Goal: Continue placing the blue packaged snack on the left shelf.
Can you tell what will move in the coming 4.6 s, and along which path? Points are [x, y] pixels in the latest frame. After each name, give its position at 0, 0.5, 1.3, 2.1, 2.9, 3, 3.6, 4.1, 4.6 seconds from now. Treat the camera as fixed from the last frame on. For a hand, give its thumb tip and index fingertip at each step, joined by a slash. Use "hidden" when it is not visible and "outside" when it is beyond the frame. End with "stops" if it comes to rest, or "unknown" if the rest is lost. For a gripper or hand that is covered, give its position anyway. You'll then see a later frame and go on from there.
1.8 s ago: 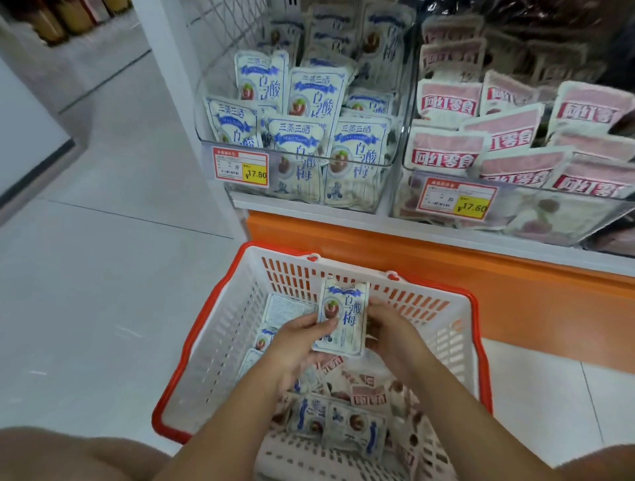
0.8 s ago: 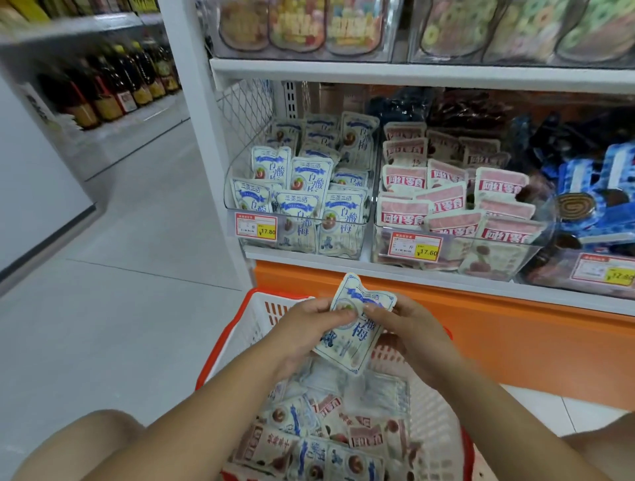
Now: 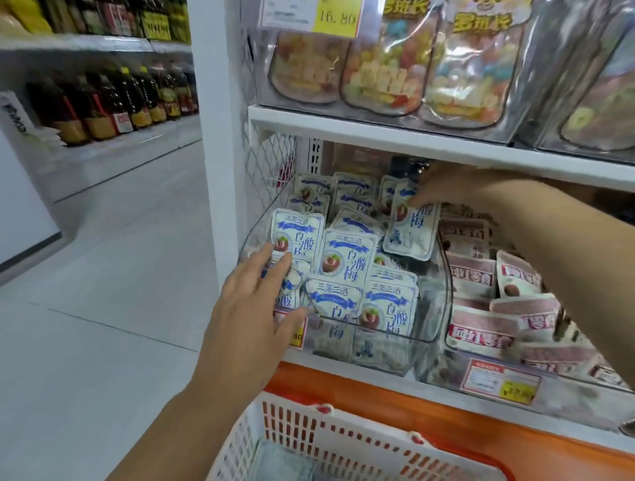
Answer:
blue and white plum snack packet: [413, 220] [397, 224] [389, 223] stops
blue and white plum snack packet: outside outside outside outside outside outside outside outside [436, 238]
left hand: [309, 299]/[284, 239] [312, 298]/[288, 238] outside/[333, 453] outside outside outside outside outside/[424, 477] [378, 249]/[379, 217]
right hand: [406, 202]/[415, 188] [393, 220]/[397, 198] outside/[383, 473] outside outside outside outside [423, 476]/[413, 450] [439, 220]/[452, 217]

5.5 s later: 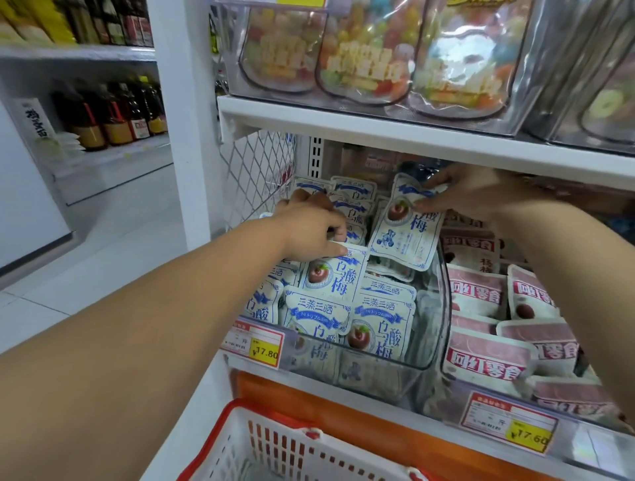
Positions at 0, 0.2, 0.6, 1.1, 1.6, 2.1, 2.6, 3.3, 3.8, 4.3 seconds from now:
blue and white plum snack packet: [409, 223] [408, 219] [387, 267] stops
blue and white plum snack packet: outside outside outside outside outside outside outside [437, 283] [369, 336] [381, 334]
left hand: [349, 249]/[340, 242] [344, 249]/[335, 243] [344, 248]/[337, 241] [344, 414]/[355, 394] outside outside outside [320, 335]/[326, 299] [322, 331]/[328, 290] [305, 371]/[319, 326]
right hand: [407, 205]/[418, 187] [409, 200]/[419, 183] [388, 250]/[395, 234] [405, 408]/[392, 389] outside outside outside [438, 283]/[454, 264] [381, 311]/[386, 271] [400, 294]/[406, 268]

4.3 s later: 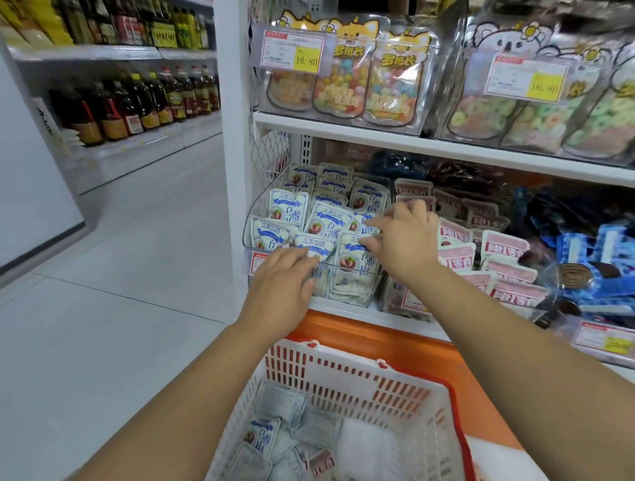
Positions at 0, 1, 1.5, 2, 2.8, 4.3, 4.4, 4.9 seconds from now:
blue and white plum snack packet: [290, 468] [289, 473] [305, 422] [332, 412] [430, 250] [362, 221] stops
left hand: [310, 277]/[317, 254] outside/[278, 460] [303, 424]/[307, 420] [333, 407]/[333, 405] [354, 265]/[354, 254] [372, 229]/[363, 214] [371, 231]/[363, 214] [361, 227]/[359, 213]
right hand: [365, 233]/[370, 219] [296, 480]/[303, 480] [325, 392]/[320, 397] [329, 411]/[328, 403] [438, 241]/[432, 238] [375, 193]/[378, 201] [371, 198]/[379, 203] [373, 211]/[377, 216]

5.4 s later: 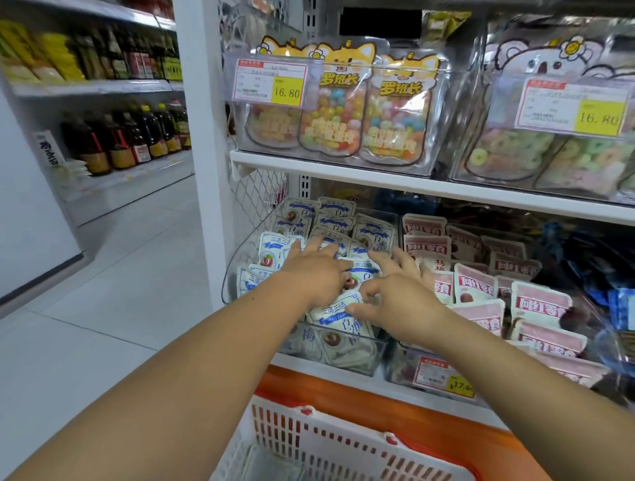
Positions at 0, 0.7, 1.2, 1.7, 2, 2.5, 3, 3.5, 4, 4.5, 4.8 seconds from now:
blue and white plum snack packet: [342, 327] [357, 318] stops
blue and white plum snack packet: outside outside outside outside outside outside [354, 428] [341, 218] [301, 195] [301, 201] [294, 203]
left hand: [348, 269]/[354, 258] [301, 370]/[314, 346] outside outside outside outside [333, 431]/[337, 414] [277, 304]/[258, 255] [266, 297]/[260, 254] stops
right hand: [351, 303]/[375, 317] [403, 308]/[396, 284] outside outside outside outside [348, 434]/[348, 410] [339, 212]/[355, 211] [302, 194]/[316, 196] [301, 211]/[318, 209] [292, 207]/[311, 189]

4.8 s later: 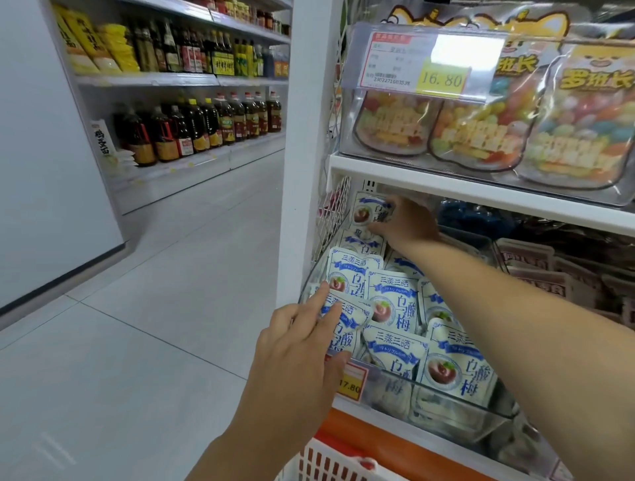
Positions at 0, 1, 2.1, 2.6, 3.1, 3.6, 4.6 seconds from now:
blue and white plum snack packet: outside outside outside outside outside [379, 248] [354, 279]
left hand: [356, 340]/[345, 284] outside outside outside [432, 458]/[445, 447] [340, 340]/[330, 288] outside
right hand: [365, 220]/[387, 200] outside outside outside [480, 473]/[473, 459] [371, 255]/[397, 247] outside/[417, 475]

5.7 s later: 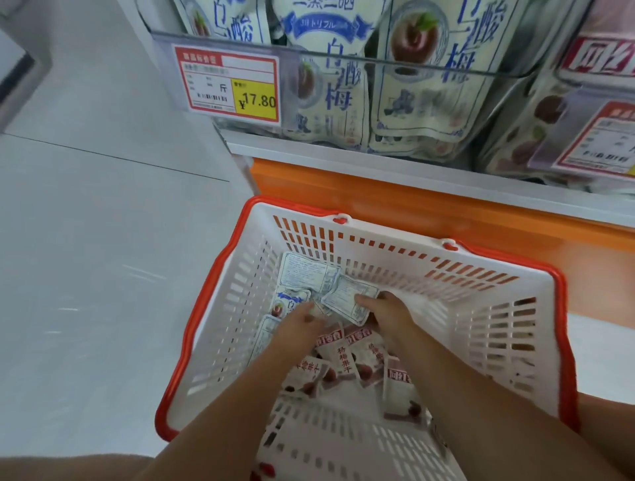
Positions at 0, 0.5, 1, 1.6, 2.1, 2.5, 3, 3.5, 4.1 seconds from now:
blue and white plum snack packet: [349, 299] [367, 310] [406, 335] [406, 351] hidden outside outside outside hidden
left hand: [331, 318]/[320, 300] [371, 321]/[363, 306] [394, 346]/[388, 324] [380, 314]/[387, 302] outside outside outside [261, 7]/outside [311, 339]/[309, 314]
right hand: [351, 300]/[362, 302] [413, 266]/[395, 289] [416, 331]/[402, 308] [408, 351]/[406, 314] outside outside outside outside [379, 343]/[371, 332]

